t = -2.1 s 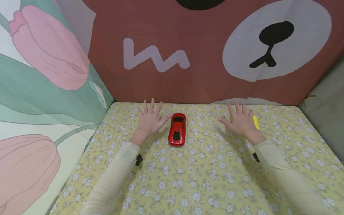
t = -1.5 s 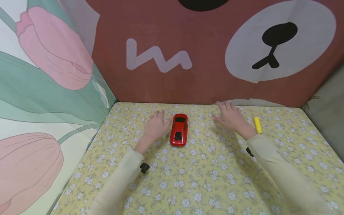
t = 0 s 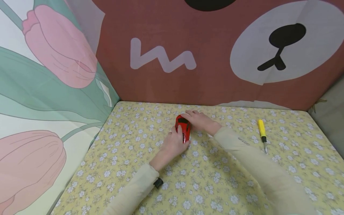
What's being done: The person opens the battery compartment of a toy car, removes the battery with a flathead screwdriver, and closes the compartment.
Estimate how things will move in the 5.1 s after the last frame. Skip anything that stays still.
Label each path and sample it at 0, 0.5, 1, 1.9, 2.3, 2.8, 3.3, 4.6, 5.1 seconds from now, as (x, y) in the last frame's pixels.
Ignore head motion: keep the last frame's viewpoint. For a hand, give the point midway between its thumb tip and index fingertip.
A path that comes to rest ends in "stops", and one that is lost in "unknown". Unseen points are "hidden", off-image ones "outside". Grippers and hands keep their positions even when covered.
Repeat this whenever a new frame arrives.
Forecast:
red toy car: (183, 128) (183, 130) (182, 131) (189, 129) (193, 130) (196, 130) stops
left hand: (186, 133) (185, 133) (184, 134) (181, 128) (185, 128) (187, 128) (188, 129) stops
right hand: (186, 123) (183, 124) (185, 126) (198, 129) (203, 131) (206, 132) (207, 131) stops

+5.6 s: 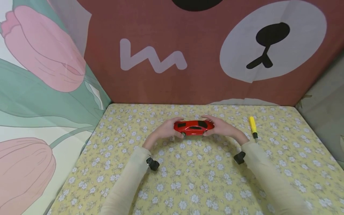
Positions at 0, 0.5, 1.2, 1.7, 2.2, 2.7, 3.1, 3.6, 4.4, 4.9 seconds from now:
red toy car: (193, 127) (194, 122) stops
left hand: (186, 128) (185, 119) (184, 114) (184, 117) (184, 116) (184, 116) (184, 116) stops
right hand: (203, 125) (207, 117) (210, 114) (209, 116) (210, 116) (211, 115) (211, 116) (212, 117) stops

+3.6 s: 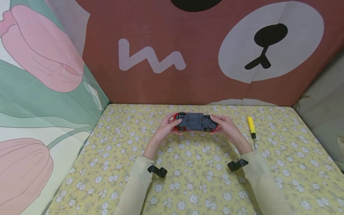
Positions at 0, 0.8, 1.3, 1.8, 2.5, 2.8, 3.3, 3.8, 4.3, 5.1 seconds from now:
right hand: (211, 118) (212, 118) (213, 118) (214, 118) (216, 117) (220, 111) (211, 115) (203, 121) stops

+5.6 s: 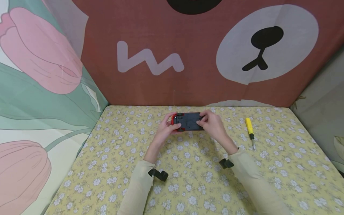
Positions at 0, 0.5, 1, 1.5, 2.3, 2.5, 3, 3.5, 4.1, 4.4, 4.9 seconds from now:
black battery cover: (192, 121) (193, 121) (191, 122) (191, 120) (191, 120) (191, 119) (203, 114) (218, 111) (225, 116) (228, 118) (230, 124)
right hand: (200, 119) (200, 118) (197, 119) (196, 116) (195, 115) (196, 114) (209, 108) (223, 106) (232, 110) (234, 113) (236, 118)

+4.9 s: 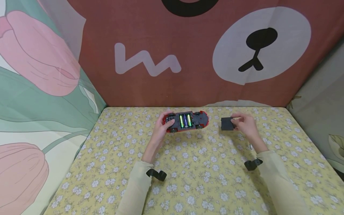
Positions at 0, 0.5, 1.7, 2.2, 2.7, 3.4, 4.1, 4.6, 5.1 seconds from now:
yellow-handled screwdriver: (248, 131) (248, 131) (248, 131) (248, 131) (247, 130) (246, 127) (236, 110) (226, 101) (218, 98)
right hand: (233, 118) (230, 124) (251, 122) (251, 128) (249, 129) (248, 125) (237, 107) (227, 99) (219, 96)

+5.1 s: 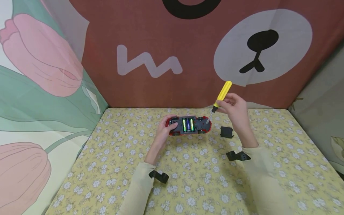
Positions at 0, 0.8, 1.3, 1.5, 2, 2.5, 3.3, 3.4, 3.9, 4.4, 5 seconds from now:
yellow-handled screwdriver: (219, 102) (206, 103) (201, 104) (200, 104) (199, 106) (198, 107) (192, 108) (192, 108) (196, 107) (200, 106) (203, 106)
right hand: (220, 99) (208, 101) (202, 103) (201, 103) (199, 104) (199, 106) (192, 109) (192, 109) (196, 106) (199, 104) (203, 104)

